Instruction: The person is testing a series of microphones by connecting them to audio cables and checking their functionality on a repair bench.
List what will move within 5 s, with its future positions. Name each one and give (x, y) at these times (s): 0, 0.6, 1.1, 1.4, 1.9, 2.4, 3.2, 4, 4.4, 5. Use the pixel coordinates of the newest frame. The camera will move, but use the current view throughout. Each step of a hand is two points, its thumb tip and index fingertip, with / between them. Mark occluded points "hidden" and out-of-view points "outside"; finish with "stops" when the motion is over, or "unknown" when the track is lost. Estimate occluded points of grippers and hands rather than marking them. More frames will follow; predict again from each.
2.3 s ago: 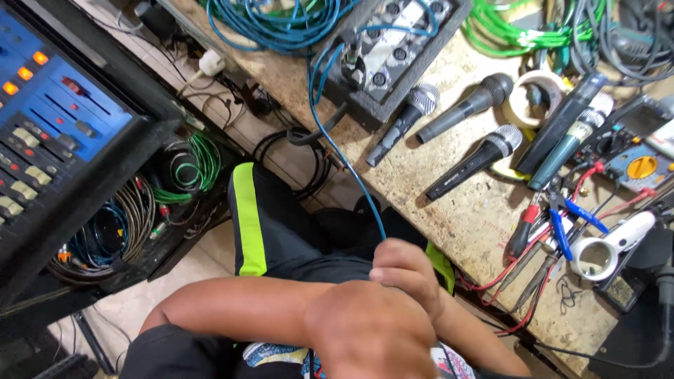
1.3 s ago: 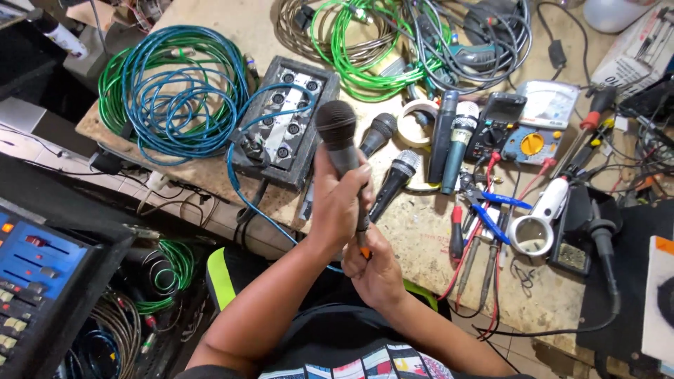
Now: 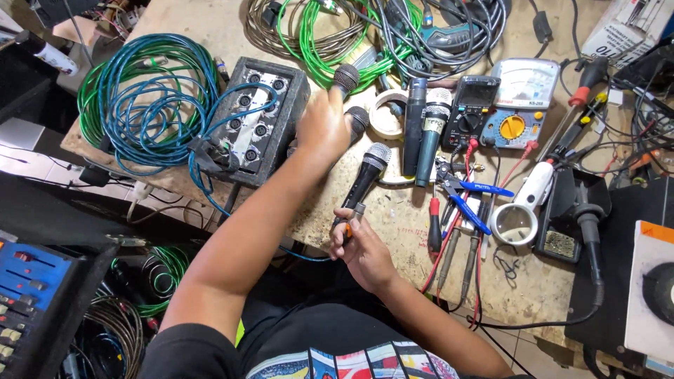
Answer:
dark grey microphone with dark grille: (353, 126) (208, 145) (138, 254) (138, 263) (113, 264) (259, 283) (244, 338) (243, 342) (241, 343) (246, 347)
blue XLR cable with orange connector: (351, 225) (344, 219) (258, 263) (238, 263) (250, 263) (280, 227) (327, 295) stops
left hand: (348, 120)/(336, 93) (173, 119)/(199, 133) (96, 254)/(129, 249) (93, 257)/(119, 265) (47, 269)/(116, 258) (271, 283)/(287, 267) outside outside outside outside
right hand: (355, 222)/(337, 210) (327, 234)/(316, 213) (208, 295)/(206, 270) (176, 296)/(174, 272) (191, 289)/(189, 266) (268, 301)/(252, 279) (250, 326)/(250, 295) (248, 305)/(240, 288) (251, 313)/(247, 294) (251, 319)/(248, 299)

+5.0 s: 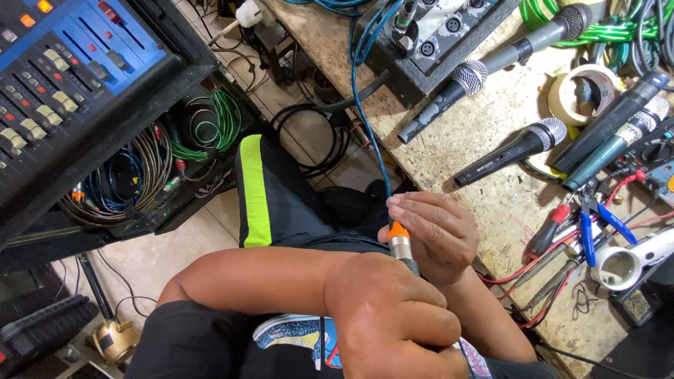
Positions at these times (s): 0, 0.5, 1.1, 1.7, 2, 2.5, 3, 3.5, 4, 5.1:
dark grey microphone with dark grille: (409, 267) (430, 115) outside (462, 140) (457, 123) (460, 119) (529, 107) (530, 100) (525, 102) (461, 99)
blue XLR cable with orange connector: (398, 233) (432, 194) (471, 151) (465, 154) stops
orange spray can with red nozzle: hidden hidden hidden hidden hidden hidden hidden (664, 206) (659, 203) (627, 213)
left hand: (432, 364)/(437, 355) (451, 156)/(434, 117) outside (474, 133)/(474, 140) (466, 125)/(465, 123) (466, 121)/(461, 135) (547, 80)/(537, 101) (537, 59)/(533, 90) (530, 61)/(522, 89) (478, 53)/(481, 83)
right hand: (380, 232)/(393, 213) (423, 225)/(414, 218) (467, 151)/(500, 119) outside outside outside unknown

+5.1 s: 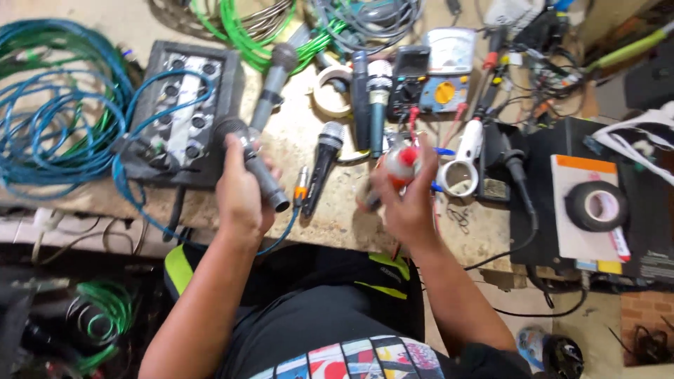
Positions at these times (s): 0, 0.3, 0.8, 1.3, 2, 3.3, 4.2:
dark grey microphone with dark grille: (255, 166) (245, 179) (244, 180) (185, 157) (119, 232) (127, 251) (208, 285)
blue XLR cable with orange connector: (300, 189) (300, 189) (300, 189) (300, 189) (279, 194) (181, 280) (224, 258)
orange spray can with red nozzle: (390, 176) (525, 62) outside outside (351, 31) stops
left hand: (233, 135)/(261, 145) (221, 148)/(254, 157) (219, 153)/(249, 153) (147, 142)/(182, 130) (58, 238)/(100, 209) (84, 252)/(114, 234) (237, 267)/(266, 257)
right hand: (378, 171)/(421, 133) (522, 36)/(597, 18) outside (427, 16)/outside (282, 199)/(279, 180) (201, 274)/(187, 269) (245, 290)/(240, 280)

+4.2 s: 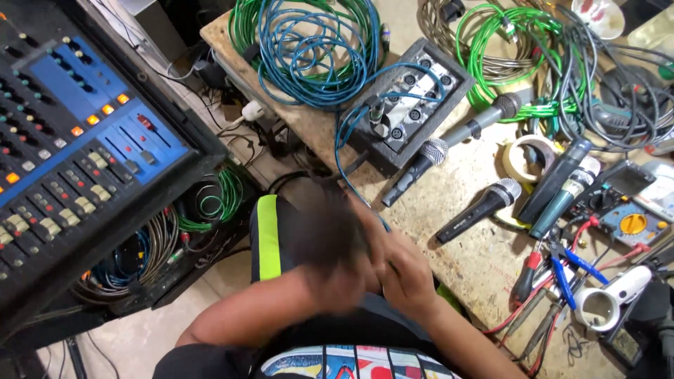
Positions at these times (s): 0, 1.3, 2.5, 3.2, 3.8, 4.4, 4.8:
dark grey microphone with dark grille: (326, 232) (406, 281) (447, 269) (443, 277) (367, 173) (346, 154) (401, 272)
blue XLR cable with orange connector: (383, 224) (399, 268) (431, 262) (430, 265) (448, 219) (394, 245) (390, 245)
left hand: (360, 235)/(380, 243) (422, 354)/(440, 363) (467, 352)/(478, 355) (478, 345)/(477, 336) (374, 181)/(393, 149) (379, 228)/(381, 160) outside/(444, 360)
right hand: (376, 260)/(369, 248) (396, 280)/(397, 255) (443, 268)/(428, 270) (439, 261)/(429, 248) (409, 259)/(422, 232) (424, 254)/(431, 235) (419, 240)/(425, 228)

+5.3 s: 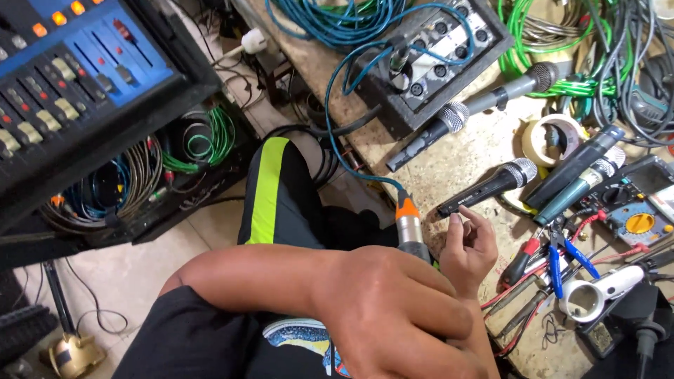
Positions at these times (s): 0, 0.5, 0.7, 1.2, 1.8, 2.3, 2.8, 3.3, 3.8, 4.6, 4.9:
dark grey microphone with dark grille: (414, 253) (412, 268) (408, 268) (366, 250) (332, 232) (286, 89) (314, 90) (280, 9) (327, 69) (416, 136) (426, 243)
blue XLR cable with orange connector: (406, 211) (405, 226) (402, 224) (379, 213) (364, 203) (331, 210) (360, 187) (378, 182) (379, 170) (417, 222) (421, 213)
left hand: outside/(461, 368) outside outside outside/(415, 370) (308, 354)/(386, 347) (255, 70)/(316, 73) (267, 74)/(335, 64) outside (280, 38)/(335, 42) (436, 139)/(440, 183) (470, 348)/(460, 326)
right hand: (457, 217)/(459, 210) (453, 218)/(457, 210) (452, 211)/(459, 203) (399, 55)/(415, 47) (406, 60)/(425, 56) (406, 115)/(392, 134) (362, 189)/(342, 196) (382, 194)/(364, 179) (365, 173)/(373, 153) (405, 222)/(411, 186) (472, 232)/(475, 217)

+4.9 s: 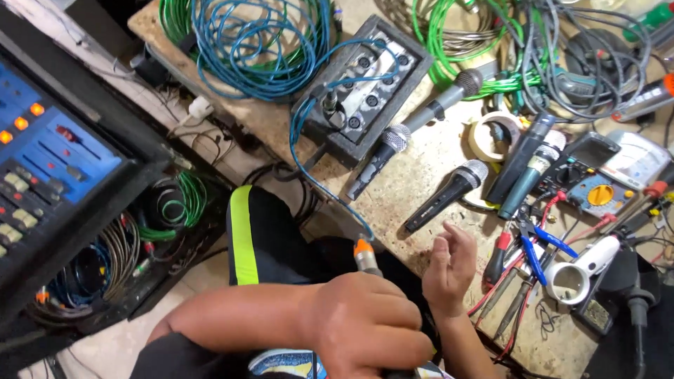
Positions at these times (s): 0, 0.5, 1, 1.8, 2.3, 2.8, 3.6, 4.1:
dark grey microphone with dark grille: (372, 276) (391, 263) (387, 260) (391, 270) (404, 275) (398, 265) (392, 260) (377, 235)
blue XLR cable with orange connector: (362, 248) (384, 232) (381, 226) (383, 232) (394, 236) (391, 234) (385, 231) (400, 263)
left hand: (421, 376)/(419, 351) (420, 361)/(433, 352) (427, 355)/(431, 342) (434, 339)/(429, 321) (444, 303)/(425, 300) (424, 355)/(433, 353) (415, 344)/(426, 344) (401, 267)/(405, 270)
right hand: (441, 241)/(442, 224) (434, 232)/(432, 227) (429, 233)/(428, 228) (424, 234)/(422, 231) (423, 233)/(422, 230) (423, 233)/(422, 230) (423, 234)/(421, 230) (429, 256)/(404, 239)

